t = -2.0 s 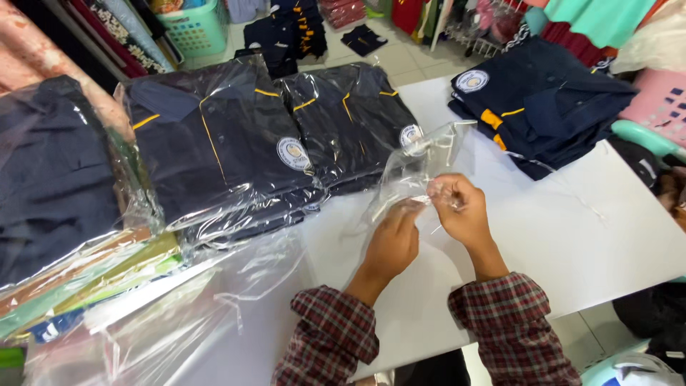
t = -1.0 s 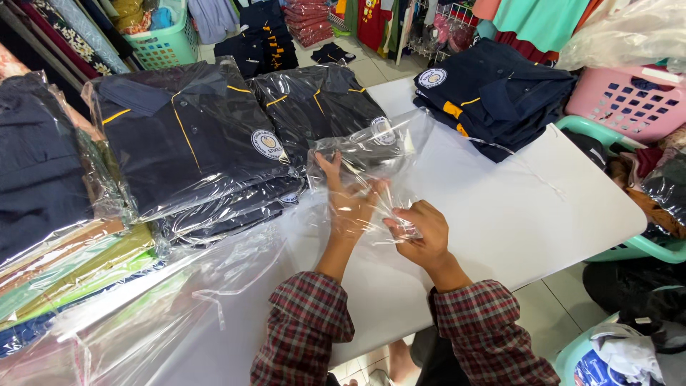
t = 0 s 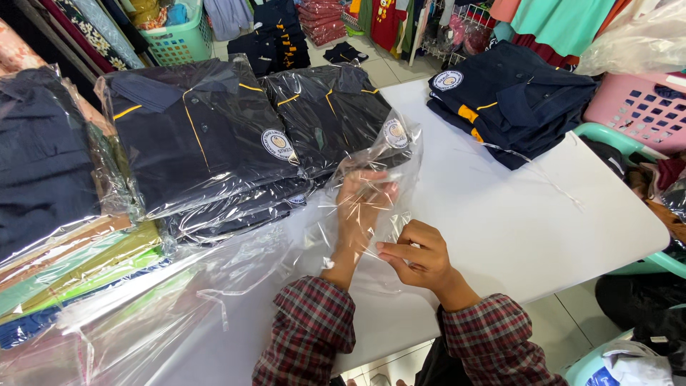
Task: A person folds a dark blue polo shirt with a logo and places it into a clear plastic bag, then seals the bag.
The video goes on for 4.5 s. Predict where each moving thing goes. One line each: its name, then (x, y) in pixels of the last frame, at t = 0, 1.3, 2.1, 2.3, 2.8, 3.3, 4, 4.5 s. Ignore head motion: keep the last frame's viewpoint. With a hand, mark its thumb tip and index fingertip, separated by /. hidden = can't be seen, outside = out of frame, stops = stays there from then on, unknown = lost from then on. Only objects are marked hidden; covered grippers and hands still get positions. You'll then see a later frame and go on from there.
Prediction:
clear plastic bag: (364, 198) (358, 208) (428, 204) (444, 221) (450, 219) (425, 226) (418, 255) (418, 255)
left hand: (387, 197)/(370, 173) (410, 202)/(341, 148) (434, 252)/(439, 236) (445, 281)/(453, 270) (425, 274)/(425, 270) (423, 279)/(422, 277) (480, 96)/(463, 125) (510, 85)/(477, 94)
right hand: (383, 255)/(377, 253) (382, 250)/(375, 254) (450, 236)/(441, 230) (460, 258)/(454, 248) (476, 122)/(482, 106) (463, 126)/(487, 93) (498, 115)/(506, 90) (497, 118)/(510, 94)

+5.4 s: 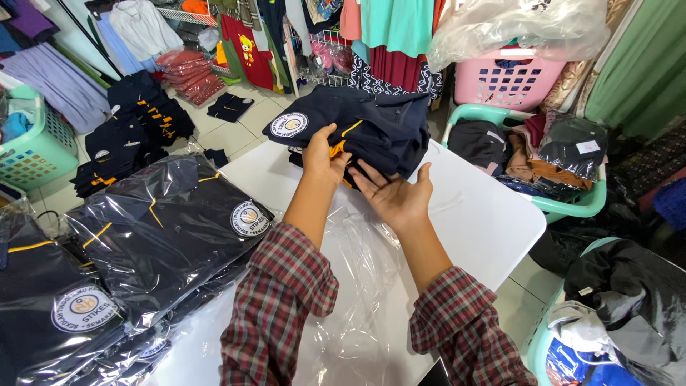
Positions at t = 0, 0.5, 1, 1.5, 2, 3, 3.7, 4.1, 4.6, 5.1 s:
folded navy polo shirt set with logo: (354, 127) (358, 166) (333, 256) outside (293, 349) (288, 360) (286, 367) (304, 351) (288, 362) (283, 350)
left hand: (339, 122)/(329, 132) (342, 186)/(330, 184) outside/(220, 343) (236, 326)/(232, 286) (251, 331)/(245, 290) (271, 352)/(259, 317) outside/(242, 321) (254, 376)/(247, 324) (288, 373)/(261, 318) outside/(239, 332)
right hand: (432, 167)/(381, 163) (434, 178)/(403, 151) (393, 234)/(371, 208) (388, 276)/(313, 266) (337, 337)/(357, 276) (329, 344)/(342, 297) (248, 380)/(313, 289) (290, 332)/(334, 286) outside/(319, 281) outside/(316, 271)

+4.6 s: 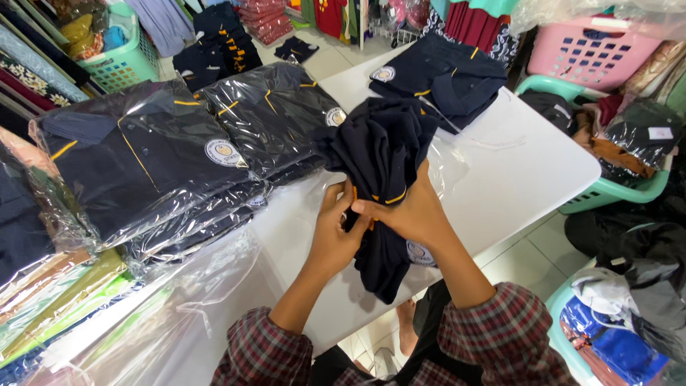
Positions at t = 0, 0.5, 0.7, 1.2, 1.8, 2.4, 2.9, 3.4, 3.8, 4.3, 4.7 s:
clear plastic bag: (445, 172) (445, 172) (445, 172) (445, 172) (393, 189) (388, 223) (376, 241) (328, 188) (337, 183) (323, 174) (323, 174)
folded navy polo shirt set with logo: (381, 193) (374, 188) (374, 188) (423, 169) (550, 180) (553, 205) (543, 205) (553, 203) (491, 201) (513, 206) (518, 209)
left hand: (368, 216)/(354, 176) (373, 244)/(334, 185) (364, 240)/(337, 192) (326, 214)/(326, 198) (358, 212)/(361, 210) (358, 254)/(357, 221) (349, 242)/(339, 245) (306, 230)/(278, 208) (313, 208)/(315, 171) (452, 210)/(426, 202) (497, 179)/(474, 194)
right hand: (355, 200)/(408, 149) (348, 209)/(404, 144) (354, 217)/(399, 150) (415, 191)/(449, 141) (536, 196)/(554, 173) (545, 234)/(549, 185) (541, 235)/(546, 194) (560, 231)/(570, 196) (483, 211)/(493, 165) (526, 208)/(541, 205) (513, 210)/(532, 175)

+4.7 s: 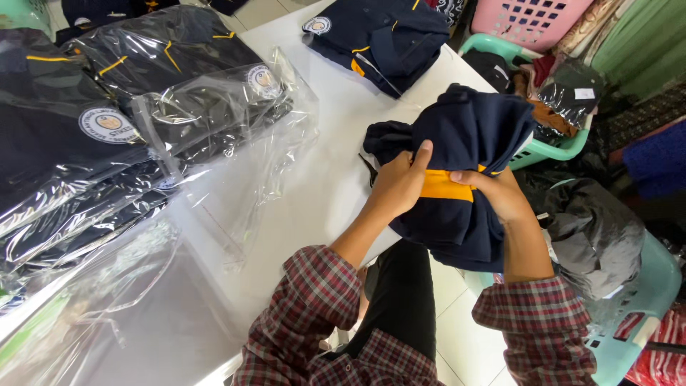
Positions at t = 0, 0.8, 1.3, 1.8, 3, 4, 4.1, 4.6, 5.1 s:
clear plastic bag: (230, 145) (230, 145) (230, 145) (230, 145) (230, 145) (230, 145) (232, 188) (276, 127) (278, 118)
folded navy polo shirt set with logo: (456, 177) (413, 169) (407, 172) (397, 163) (363, 169) (402, 172) (400, 171) (441, 157) (474, 176)
left hand: (433, 148)/(413, 162) (351, 172)/(343, 154) (378, 162)/(366, 162) (375, 174)/(348, 175) (378, 232)/(369, 201) (171, 189)/(232, 184) (226, 173)/(212, 187) (273, 194)/(238, 186) (289, 158)/(281, 170)
right hand: (451, 178)/(470, 140) (429, 173)/(432, 143) (391, 176)/(412, 137) (374, 164)/(402, 145) (340, 202)/(358, 118) (392, 181)/(419, 117) (391, 180)/(419, 114) (435, 169)/(457, 112) (475, 201)/(478, 154)

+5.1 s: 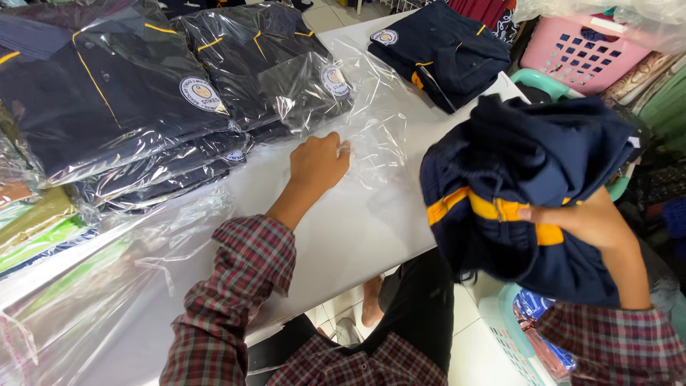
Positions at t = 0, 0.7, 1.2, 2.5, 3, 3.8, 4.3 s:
clear plastic bag: (343, 113) (374, 122) (348, 104) (378, 122) (375, 114) (373, 128) (370, 129)
folded navy polo shirt set with logo: (525, 193) (406, 224) (420, 213) (407, 198) (402, 198) (406, 199) (402, 202)
left hand: (345, 151)/(335, 161) (357, 144)/(359, 134) (347, 168)/(362, 152) (366, 205)/(373, 198) (393, 190)/(412, 188) (357, 192)/(353, 194) (346, 192)/(343, 202)
right hand: (523, 217)/(532, 173) (424, 255)/(410, 194) (429, 231)/(434, 184) (388, 194)/(421, 158) (383, 186)/(417, 140) (425, 170)/(431, 152) (448, 171)/(461, 164)

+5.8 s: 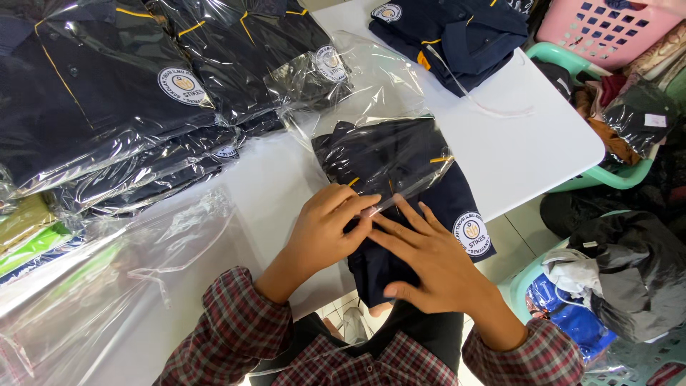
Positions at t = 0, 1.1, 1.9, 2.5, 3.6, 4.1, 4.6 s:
clear plastic bag: (370, 123) (362, 125) (374, 141) (384, 145) (379, 148) (366, 131) (365, 128)
folded navy polo shirt set with logo: (402, 204) (401, 210) (397, 204) (399, 217) (394, 196) (391, 182) (383, 180)
left hand: (370, 211)/(376, 209) (395, 226)/(392, 223) (414, 261)/(432, 239) (335, 232)/(334, 204) (323, 229)/(331, 228) (334, 241)/(338, 242) (339, 221)/(337, 211)
right hand: (385, 293)/(369, 234) (442, 158)/(440, 154) (459, 183)/(453, 175) (483, 199)/(461, 176) (377, 278)/(363, 241) (361, 233)/(367, 204) (350, 236)/(347, 208)

